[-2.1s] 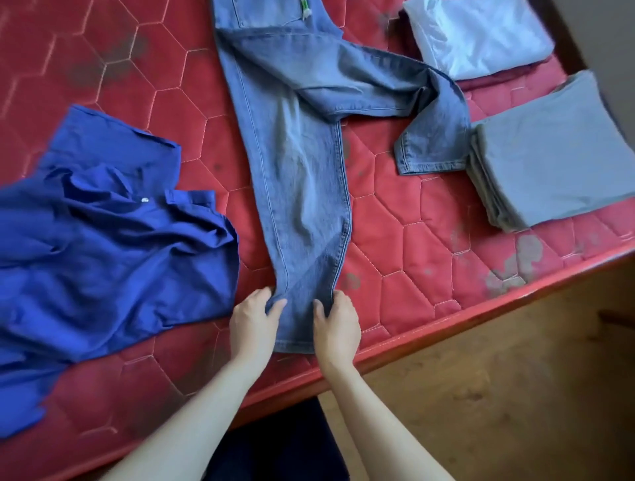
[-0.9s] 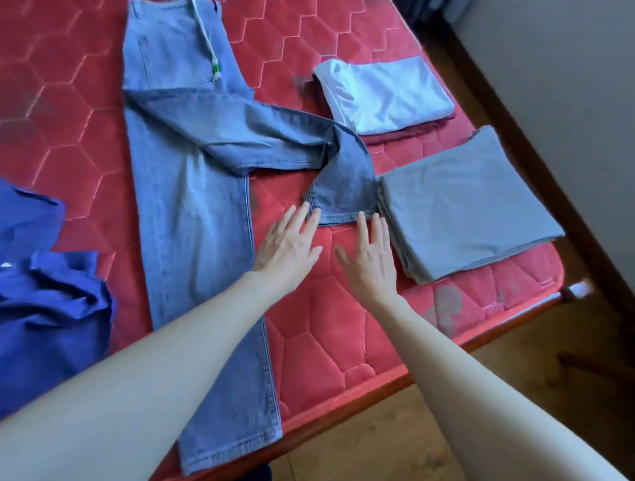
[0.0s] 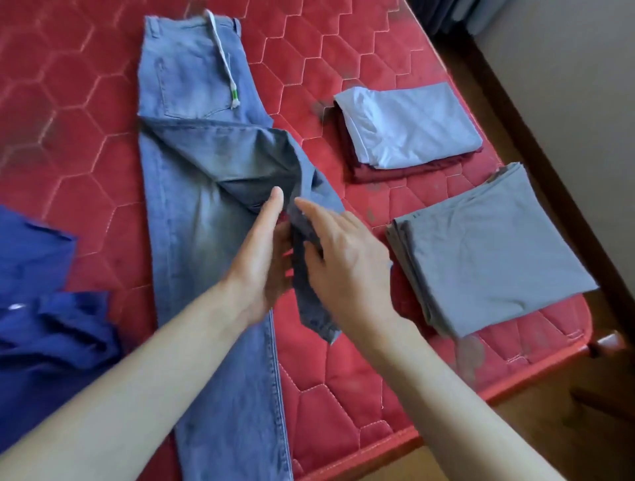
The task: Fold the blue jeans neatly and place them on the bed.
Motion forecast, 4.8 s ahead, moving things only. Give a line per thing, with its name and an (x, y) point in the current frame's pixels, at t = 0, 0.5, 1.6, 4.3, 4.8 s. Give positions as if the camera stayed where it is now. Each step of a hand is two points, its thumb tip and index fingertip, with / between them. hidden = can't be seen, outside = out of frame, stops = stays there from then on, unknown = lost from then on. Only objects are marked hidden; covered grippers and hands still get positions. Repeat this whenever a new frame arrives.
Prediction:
blue jeans: (213, 208) (216, 249) (189, 292) (216, 301) (222, 249)
left hand: (286, 192)/(322, 232) (185, 408)/(187, 400) outside (219, 390)/(233, 345) (256, 244)/(251, 212)
right hand: (314, 244)/(302, 200) (244, 413)/(257, 376) outside (308, 350)/(292, 313) (285, 206)/(285, 216)

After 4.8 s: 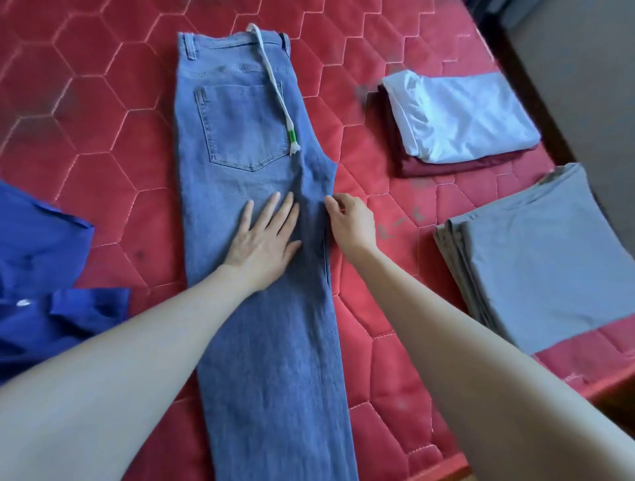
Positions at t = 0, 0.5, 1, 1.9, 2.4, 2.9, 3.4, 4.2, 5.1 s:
blue jeans: (260, 243) (265, 232) (272, 237) (276, 236) (280, 238) (275, 240) (275, 242) (282, 211) (274, 206)
left hand: (295, 239)/(290, 204) (289, 236)/(290, 205) (287, 237)/(283, 200) (299, 186)/(296, 158) (298, 186)/(297, 159) (288, 188)/(295, 162) (287, 194)/(290, 165) (283, 194)/(286, 159) (212, 73)/(198, 74)
right hand: (329, 198)/(327, 209) (330, 176)/(328, 164) (366, 171)/(355, 163) (321, 222)/(334, 255) (333, 218)/(337, 240) (308, 206)/(311, 183) (306, 183)/(315, 156) (291, 109)/(306, 91) (321, 100)/(320, 111)

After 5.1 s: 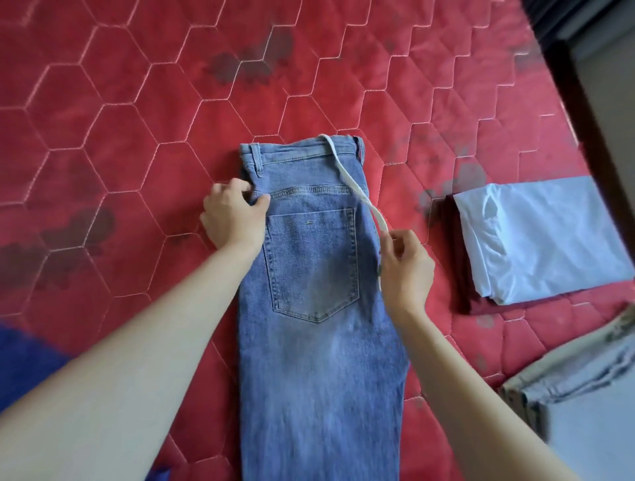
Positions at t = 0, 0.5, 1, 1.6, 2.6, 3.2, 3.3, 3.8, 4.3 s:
blue jeans: (319, 342) (322, 307) (318, 321) (321, 329) (316, 346) (316, 380) (316, 380) (316, 380) (325, 429)
left hand: (260, 190)/(243, 186) (428, 272)/(436, 279) (401, 233)/(406, 222) (249, 199)/(232, 190) (279, 317)/(268, 278) outside outside outside outside
right hand: (385, 232)/(382, 243) (434, 58)/(437, 61) (414, 121)/(399, 119) (340, 229)/(360, 194) (354, 313)/(363, 277) outside/(399, 452) outside/(411, 468) outside outside

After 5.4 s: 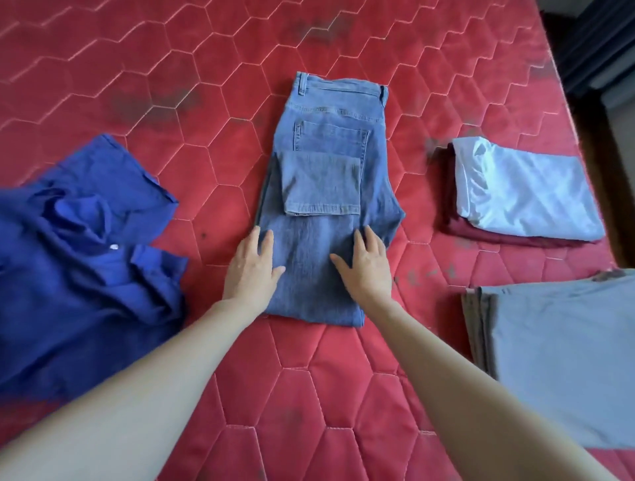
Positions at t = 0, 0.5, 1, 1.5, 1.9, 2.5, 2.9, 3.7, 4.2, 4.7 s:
blue jeans: (322, 208) (320, 210) (323, 232) (323, 234) (321, 239) (318, 237) (321, 233) (317, 245) stops
left hand: (282, 265)/(266, 228) (264, 276)/(255, 285) (226, 395)/(230, 380) (271, 344)/(292, 321) (287, 275)/(300, 253) (282, 289)/(268, 254) (260, 333)/(247, 326) (254, 341)/(248, 332) (270, 273)/(267, 271) (268, 253)/(266, 251)
right hand: (334, 253)/(360, 229) (340, 271)/(360, 290) (339, 407)/(352, 393) (340, 352)/(331, 314) (357, 289)/(354, 276) (326, 288)/(352, 255) (342, 342)/(355, 329) (337, 353)/(347, 336) (339, 287)/(343, 285) (345, 270)/(346, 273)

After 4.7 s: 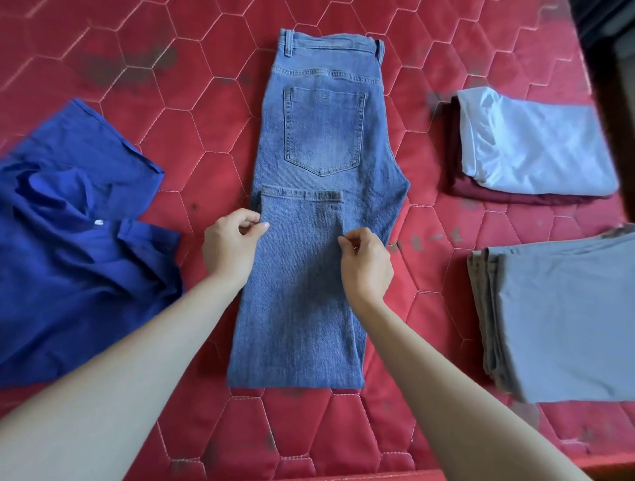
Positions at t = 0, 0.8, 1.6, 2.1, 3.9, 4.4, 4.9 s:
blue jeans: (316, 213) (318, 211) (314, 211) (312, 217) hidden (298, 453) (316, 257)
left hand: (264, 222)/(261, 219) (278, 196)/(271, 194) (295, 224)/(295, 189) (279, 332)/(271, 295) unknown
right hand: (346, 237)/(347, 240) (347, 222)/(352, 227) (318, 219)/(335, 188) (317, 219)/(335, 187) unknown

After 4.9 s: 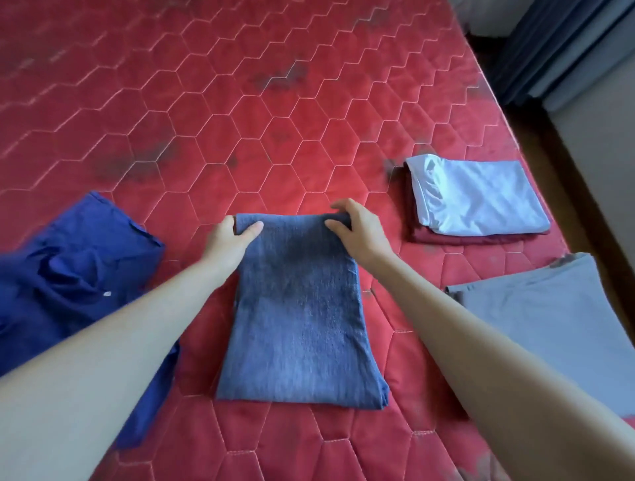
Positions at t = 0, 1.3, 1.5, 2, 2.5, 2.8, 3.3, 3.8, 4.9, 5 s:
blue jeans: (298, 307) (292, 311) (294, 312) (295, 303) (292, 308) (296, 311) (294, 326) (303, 369) (345, 421) (386, 416)
left hand: (260, 223)/(251, 230) (288, 257)/(279, 225) (290, 262)/(278, 232) (280, 351)/(275, 317) (301, 298)/(306, 266) (314, 247)/(319, 216) (294, 250)/(300, 223) (243, 375)/(221, 339) (262, 396)/(247, 339) (302, 387)/(284, 325)
right hand: (329, 222)/(333, 207) (305, 243)/(311, 219) (304, 246)/(314, 221) (321, 329)/(335, 301) (339, 348)/(368, 324) (332, 336)/(360, 313) (342, 334)/(351, 306) (340, 309)/(341, 279) (438, 403)/(459, 356) (496, 401)/(527, 352)

